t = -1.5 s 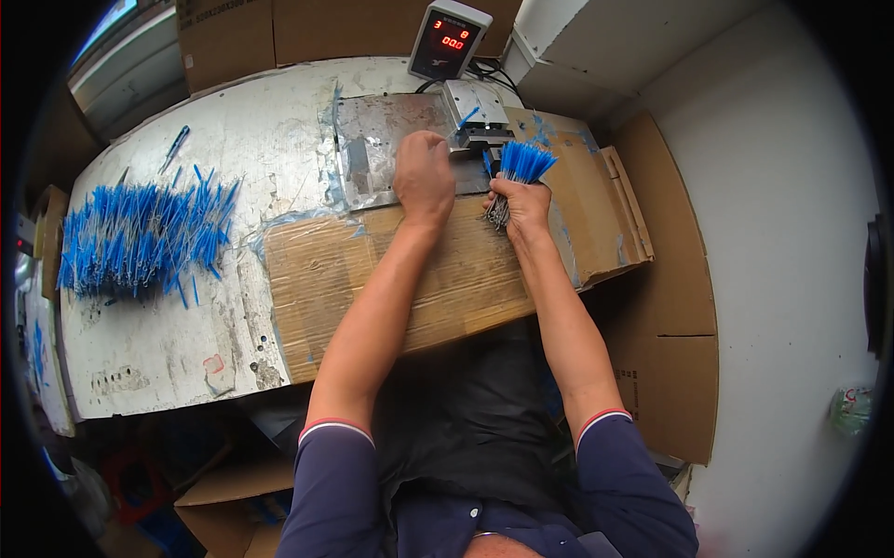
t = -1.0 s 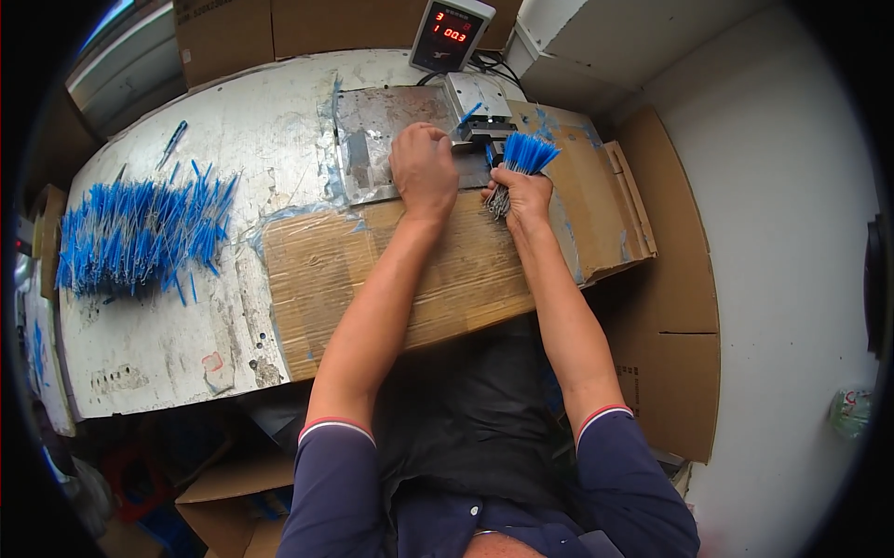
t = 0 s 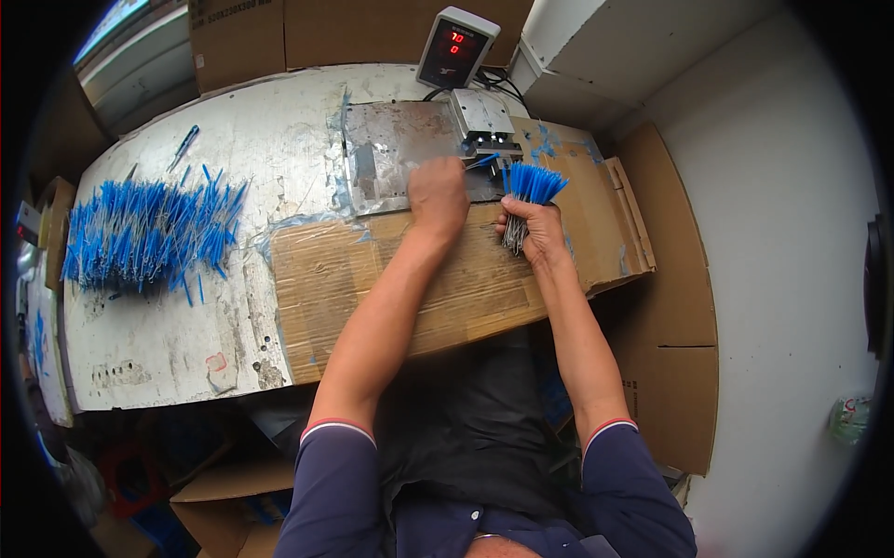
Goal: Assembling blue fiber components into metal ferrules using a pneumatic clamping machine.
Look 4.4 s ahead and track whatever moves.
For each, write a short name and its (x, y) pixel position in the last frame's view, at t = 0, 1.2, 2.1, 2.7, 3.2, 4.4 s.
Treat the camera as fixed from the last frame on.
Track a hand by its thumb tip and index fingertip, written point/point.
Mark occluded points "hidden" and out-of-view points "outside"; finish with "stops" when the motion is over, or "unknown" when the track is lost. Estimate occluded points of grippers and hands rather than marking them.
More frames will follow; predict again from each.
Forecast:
large bundle of blue-tipped metal pins: (528, 199) (526, 187) (526, 193) (517, 182) (522, 188) (515, 182)
small bunch of blue-tipped metal pins: (478, 163) (479, 159) (480, 147) (466, 137) (477, 152) (463, 137)
left hand: (460, 172)/(459, 170) (459, 166)/(457, 162) (459, 165)/(457, 163) (449, 153)/(447, 151) (461, 164)/(458, 162) (447, 153)/(444, 154)
right hand: (504, 200)/(508, 199) (506, 180)/(507, 184) (505, 195)/(507, 194) (493, 183)/(499, 187) (502, 184)/(505, 185) (494, 181)/(498, 185)

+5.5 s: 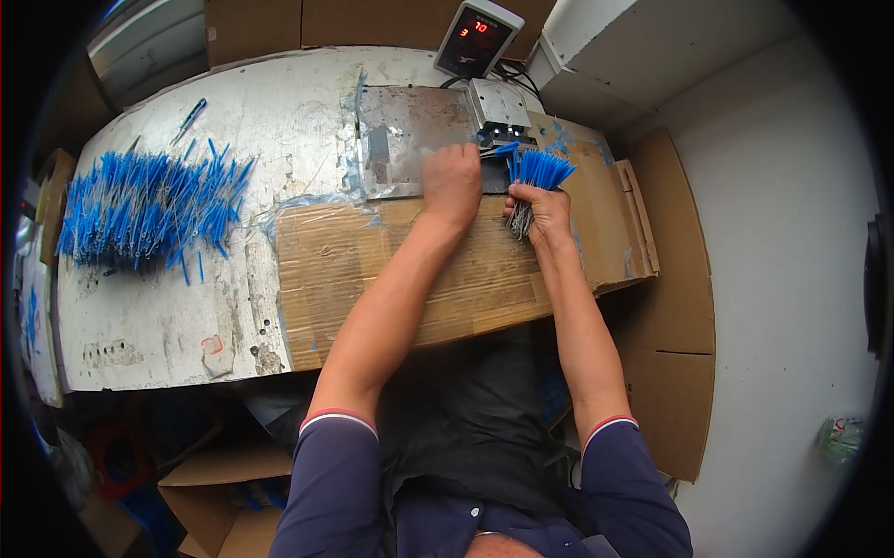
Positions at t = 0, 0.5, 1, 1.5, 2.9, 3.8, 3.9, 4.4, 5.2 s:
small bunch of blue-tipped metal pins: (494, 151) (485, 131) (486, 131) (495, 146) (491, 140) (480, 134) (482, 131) (438, 119) (463, 128)
left hand: (472, 159)/(471, 158) (469, 143)/(463, 144) (471, 146)/(467, 144) (469, 163)/(474, 154) (469, 158)/(471, 153) (483, 159)/(483, 158) (486, 162)/(487, 160) (454, 139)/(456, 149) (470, 157)/(470, 163)
right hand: (512, 185)/(515, 184) (506, 175)/(509, 177) (510, 172)/(513, 175) (512, 190)/(518, 189) (516, 178)/(519, 179) (507, 191)/(509, 182) (505, 190)/(506, 181) (525, 190)/(523, 186) (496, 194)/(498, 192)

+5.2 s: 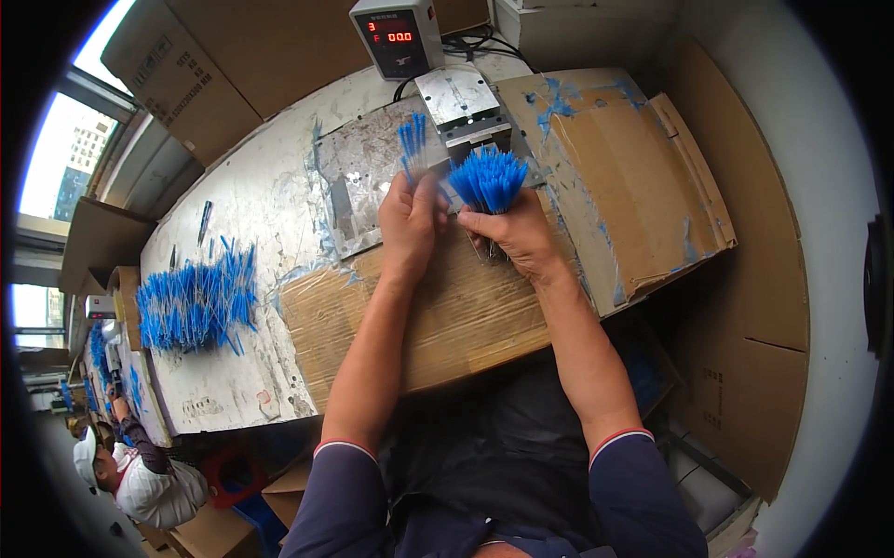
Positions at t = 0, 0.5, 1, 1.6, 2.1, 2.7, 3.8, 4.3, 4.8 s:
large bundle of blue-tipped metal pins: (489, 198) (527, 173) (521, 164) (526, 174) (532, 183) (499, 196) (519, 174) (522, 187) (526, 190)
small bunch of blue-tipped metal pins: (411, 146) (378, 153) (391, 142) (442, 149) (463, 156) (440, 137) (395, 140) (454, 144) (461, 150)
left hand: (429, 176)/(436, 180) (396, 172)/(405, 170) (407, 167)/(416, 166) (435, 172)/(432, 171) (446, 184)/(449, 173) (443, 160)/(441, 157) (405, 161)/(401, 160) (442, 168)/(440, 168) (441, 178)/(444, 172)
right hand: (461, 214)/(468, 208) (500, 189)/(507, 185) (497, 180)/(504, 182) (497, 179)/(502, 173) (506, 189)/(511, 182) (476, 214)/(487, 196) (492, 175)/(499, 178) (495, 193)/(500, 181) (500, 190)/(504, 175)

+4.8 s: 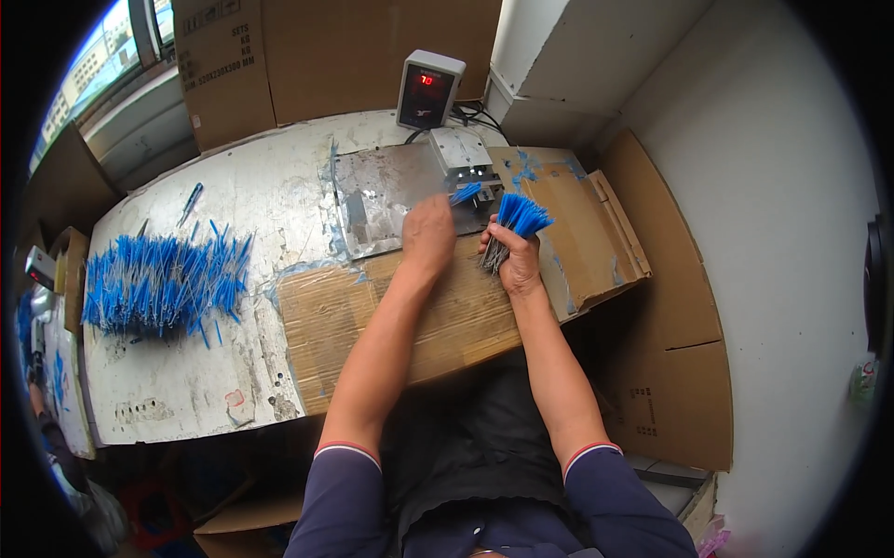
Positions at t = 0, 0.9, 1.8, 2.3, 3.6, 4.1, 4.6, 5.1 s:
large bundle of blue-tipped metal pins: (511, 229) (512, 233) (468, 239) (505, 218) (507, 214) (507, 211) (511, 220) (514, 222)
small bunch of blue-tipped metal pins: (462, 195) (409, 183) (403, 181) (400, 181) (399, 183) (413, 181) (455, 191) (464, 201)
left hand: (443, 215)/(445, 211) (423, 198)/(425, 195) (416, 196)/(418, 192) (411, 197)/(412, 190) (406, 196)/(408, 191) (414, 195)/(414, 190) (439, 212)/(442, 205) (448, 217)/(450, 209)
right hand: (494, 226)/(495, 218) (492, 231)/(492, 230) (466, 250)/(467, 239) (484, 227)/(489, 228) (483, 215)/(489, 216) (483, 212)/(489, 215) (491, 219)/(496, 219) (495, 222)/(496, 223)

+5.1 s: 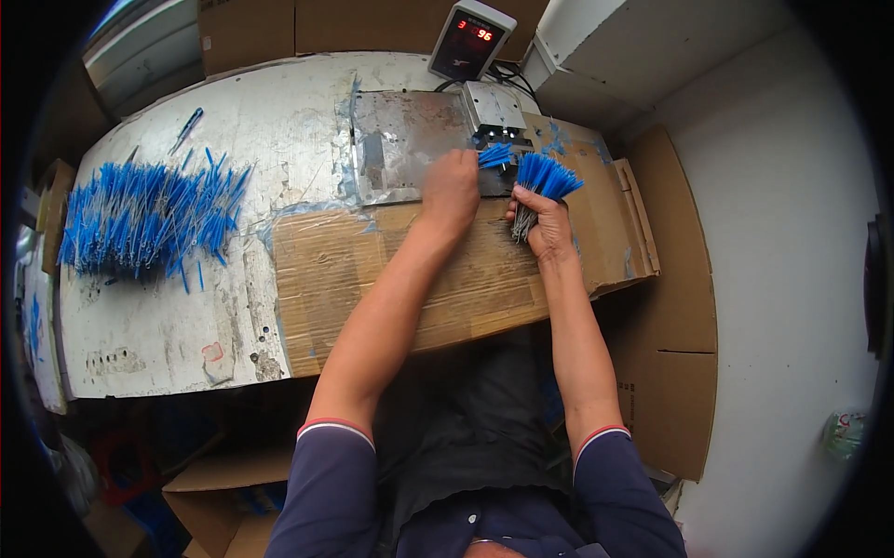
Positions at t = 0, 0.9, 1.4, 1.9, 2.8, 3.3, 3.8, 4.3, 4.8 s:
large bundle of blue-tipped metal pins: (538, 190) (523, 172) (533, 183) (532, 182) (528, 178) (534, 188) (527, 185) (515, 195) (526, 181)
small bunch of blue-tipped metal pins: (489, 158) (463, 133) (478, 143) (487, 156) (477, 146) (485, 155) (480, 142) (485, 142) (456, 129)
left hand: (468, 172)/(472, 164) (447, 158)/(450, 143) (455, 164)/(461, 153) (463, 170)/(466, 163) (454, 159)/(457, 151) (461, 169)/(465, 162) (462, 159)/(462, 151) (478, 155)/(476, 150) (453, 143)/(450, 141)
right hand: (518, 186)/(518, 187) (499, 175)/(505, 180) (511, 180)/(514, 182) (506, 185)/(509, 190) (508, 177)/(510, 180) (512, 186)/(514, 187) (506, 187)/(510, 185) (491, 201)/(495, 190) (506, 178)/(509, 178)

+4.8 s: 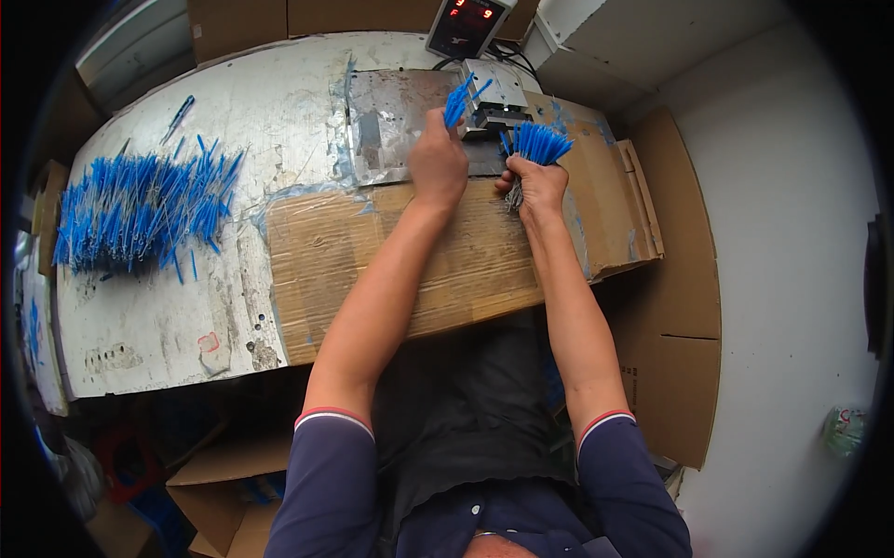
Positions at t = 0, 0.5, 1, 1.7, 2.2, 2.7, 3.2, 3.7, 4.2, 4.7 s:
small bunch of blue-tipped metal pins: (457, 106) (475, 114) (491, 131) (464, 111) (473, 120) (484, 131) (479, 116) (490, 121) (492, 120) (449, 103)
left hand: (454, 120)/(451, 118) (463, 127)/(458, 119) (467, 144)/(469, 137) (451, 129)/(445, 123) (459, 131)/(455, 121) (465, 143)/(465, 133) (469, 131)/(467, 129) (487, 133)/(479, 130) (487, 133)/(478, 132) (452, 116)/(449, 120)
right hand: (509, 156)/(512, 156) (513, 157)/(515, 156) (511, 173)/(514, 173) (503, 163)/(507, 164) (510, 154)/(510, 158) (513, 164)/(513, 165) (499, 172)/(502, 170) (499, 172)/(498, 172) (503, 174)/(505, 175) (509, 165)/(510, 168)

